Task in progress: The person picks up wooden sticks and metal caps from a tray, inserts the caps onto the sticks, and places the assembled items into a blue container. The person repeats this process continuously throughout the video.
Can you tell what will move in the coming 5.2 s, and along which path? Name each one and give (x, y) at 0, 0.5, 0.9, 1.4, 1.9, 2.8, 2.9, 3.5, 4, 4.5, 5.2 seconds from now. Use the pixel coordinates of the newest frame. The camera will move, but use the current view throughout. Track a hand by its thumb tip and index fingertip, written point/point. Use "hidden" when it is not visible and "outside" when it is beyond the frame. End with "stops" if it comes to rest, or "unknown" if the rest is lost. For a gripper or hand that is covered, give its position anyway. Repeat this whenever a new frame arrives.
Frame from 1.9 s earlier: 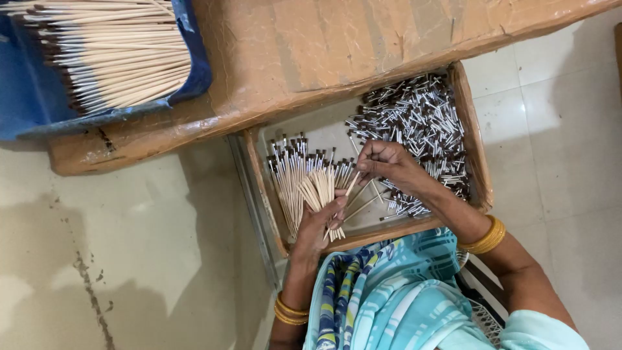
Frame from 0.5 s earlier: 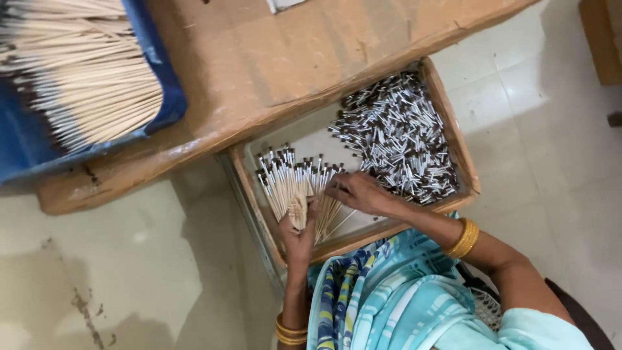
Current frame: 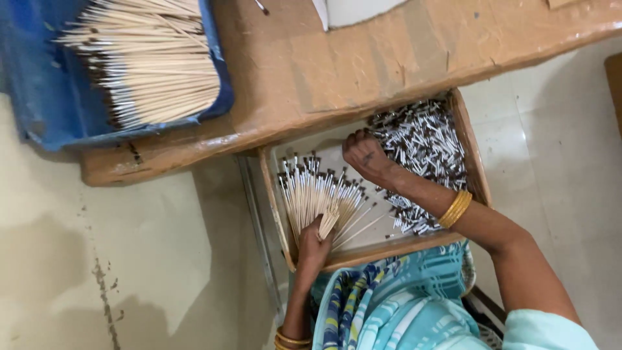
bundle of wooden sticks: (328, 220) (326, 215) (330, 215) (346, 228) (316, 216) (356, 224) (352, 224) (326, 212) (333, 216) (347, 215) (331, 210)
left hand: (333, 229)/(326, 213) (342, 214)/(344, 216) (345, 215)/(350, 206) (346, 232)/(345, 214) (331, 218)/(322, 203) (351, 225)/(351, 204) (346, 228)/(348, 205) (341, 216)/(342, 215) (350, 217)/(348, 207) (346, 225)/(342, 207) (352, 210)/(352, 198)
right hand: (357, 154)/(358, 147) (363, 169)/(362, 169) (375, 168)/(373, 174) (359, 185)/(361, 191) (364, 139)/(366, 138) (361, 183)/(362, 189) (358, 184)/(358, 189) (366, 141)/(368, 134) (369, 178)/(367, 181) (363, 175)/(362, 177) (396, 130)/(392, 121)

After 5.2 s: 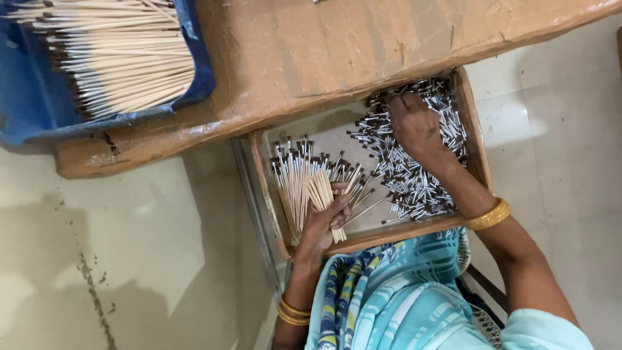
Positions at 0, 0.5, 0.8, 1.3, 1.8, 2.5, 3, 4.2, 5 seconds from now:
bundle of wooden sticks: (324, 198) (330, 198) (331, 199) (334, 206) (325, 198) (336, 205) (354, 218) (323, 198) (335, 212)
left hand: (345, 199)/(345, 185) (348, 198)/(354, 187) (348, 199)/(355, 190) (333, 213)/(331, 195) (336, 207)/(339, 201) (350, 208)/(354, 197) (350, 227)/(354, 212) (341, 201)/(345, 189) (341, 216)/(335, 201)
right hand: (393, 112)/(389, 102) (379, 144)/(378, 144) (378, 153)/(378, 157) (381, 130)/(376, 126) (395, 121)/(387, 113) (382, 154)/(377, 156) (373, 188)/(373, 190) (370, 141)/(371, 139) (369, 138)/(369, 127)

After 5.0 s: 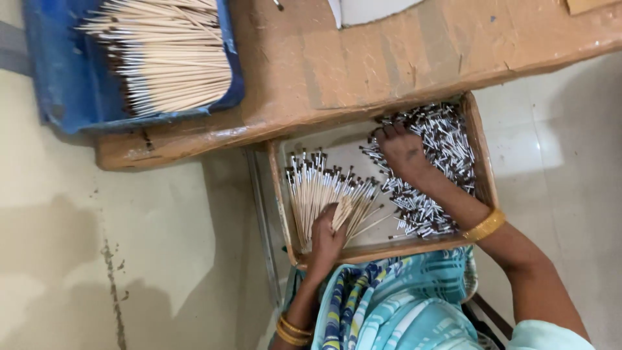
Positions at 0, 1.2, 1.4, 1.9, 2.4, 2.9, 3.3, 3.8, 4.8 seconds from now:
bundle of wooden sticks: (341, 213) (345, 201) (349, 204) (335, 194) (331, 189) (333, 188) (335, 188) (329, 196) (329, 197)
left hand: (347, 217)/(342, 203) (361, 206)/(367, 200) (365, 210)/(365, 203) (348, 197)/(350, 198) (347, 189)/(353, 189) (347, 188)/(352, 186) (348, 190)/(352, 191) (344, 196)/(348, 196) (343, 195)/(347, 197)
right hand: (376, 144)/(377, 135) (388, 163)/(388, 166) (380, 176)/(381, 177) (466, 270)/(484, 207) unknown

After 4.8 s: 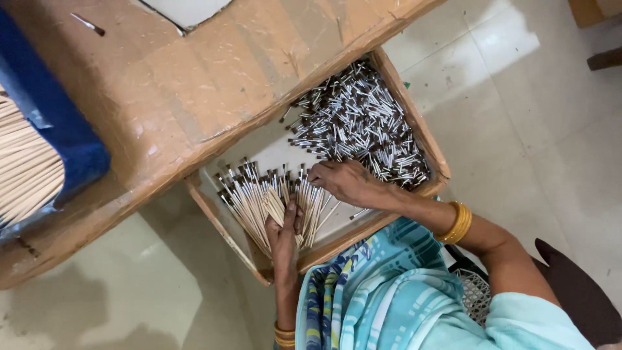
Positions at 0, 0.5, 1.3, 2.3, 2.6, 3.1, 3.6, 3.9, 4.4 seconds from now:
bundle of wooden sticks: (278, 211) (286, 218) (283, 215) (294, 242) (280, 236) (273, 236) (293, 234) (271, 237) (269, 234)
left hand: (292, 204)/(298, 203) (299, 207)/(301, 201) (302, 213)/(305, 215) (297, 249)/(294, 234) (284, 243)/(271, 227) (285, 233)/(289, 217) (292, 243)/(285, 224) (281, 238)/(282, 226) (287, 232)/(288, 216)
right hand: (319, 183)/(314, 178) (320, 184)/(318, 178) (320, 176)/(318, 176) (305, 195)/(307, 198) (300, 139)/(285, 128) (293, 179)/(293, 182) (296, 183)/(298, 183) (300, 142)/(287, 132) (295, 181)/(296, 184)

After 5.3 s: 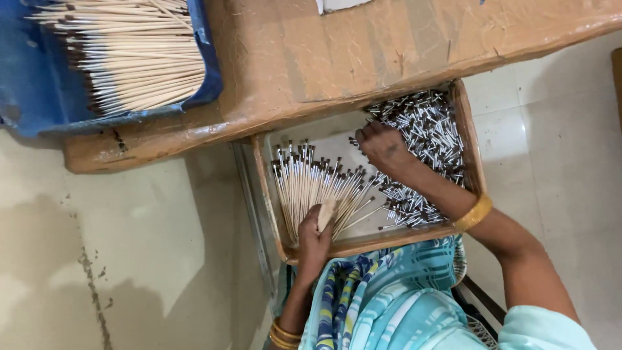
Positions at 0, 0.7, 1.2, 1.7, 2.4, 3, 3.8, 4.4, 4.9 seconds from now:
bundle of wooden sticks: (326, 214) (335, 201) (332, 207) (320, 204) (333, 204) (338, 207) (328, 205) (340, 214) (318, 207)
left hand: (330, 218)/(332, 203) (350, 204)/(355, 197) (333, 210)/(334, 198) (336, 204)/(336, 191) (348, 208)/(349, 200) (331, 217)/(330, 201) (342, 206)/(348, 198) (334, 219)/(336, 201) (333, 211)/(335, 208)
right hand: (372, 146)/(363, 133) (374, 164)/(372, 166) (353, 150)/(355, 145) (357, 137)/(357, 134) (364, 173)/(364, 175) (371, 138)/(365, 130) (374, 159)/(373, 164) (364, 169)/(357, 164) (357, 155)/(356, 154)

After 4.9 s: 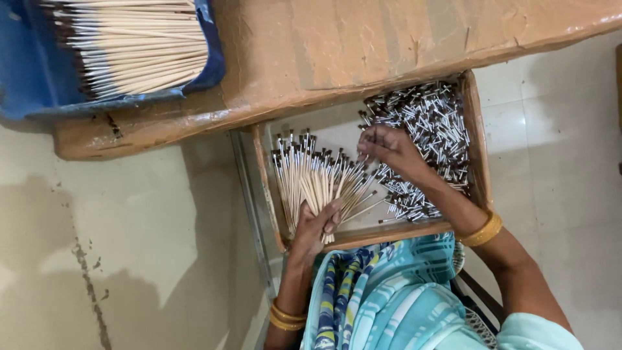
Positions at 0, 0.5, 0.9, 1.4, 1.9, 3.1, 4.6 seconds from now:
bundle of wooden sticks: (320, 198) (335, 198) (323, 206) (328, 197) (332, 199) (329, 200) (326, 198)
left hand: (336, 203)/(337, 200) (351, 206)/(355, 198) (333, 207)/(334, 202) (346, 202)/(348, 190) (352, 204)/(356, 193) (349, 206)/(353, 197) (347, 203)/(349, 192)
right hand: (364, 145)/(362, 145) (369, 172)/(371, 175) (378, 154)/(376, 147) (378, 149)/(373, 145) (375, 162)/(374, 166) (374, 166)/(373, 168) (367, 165)/(367, 167)

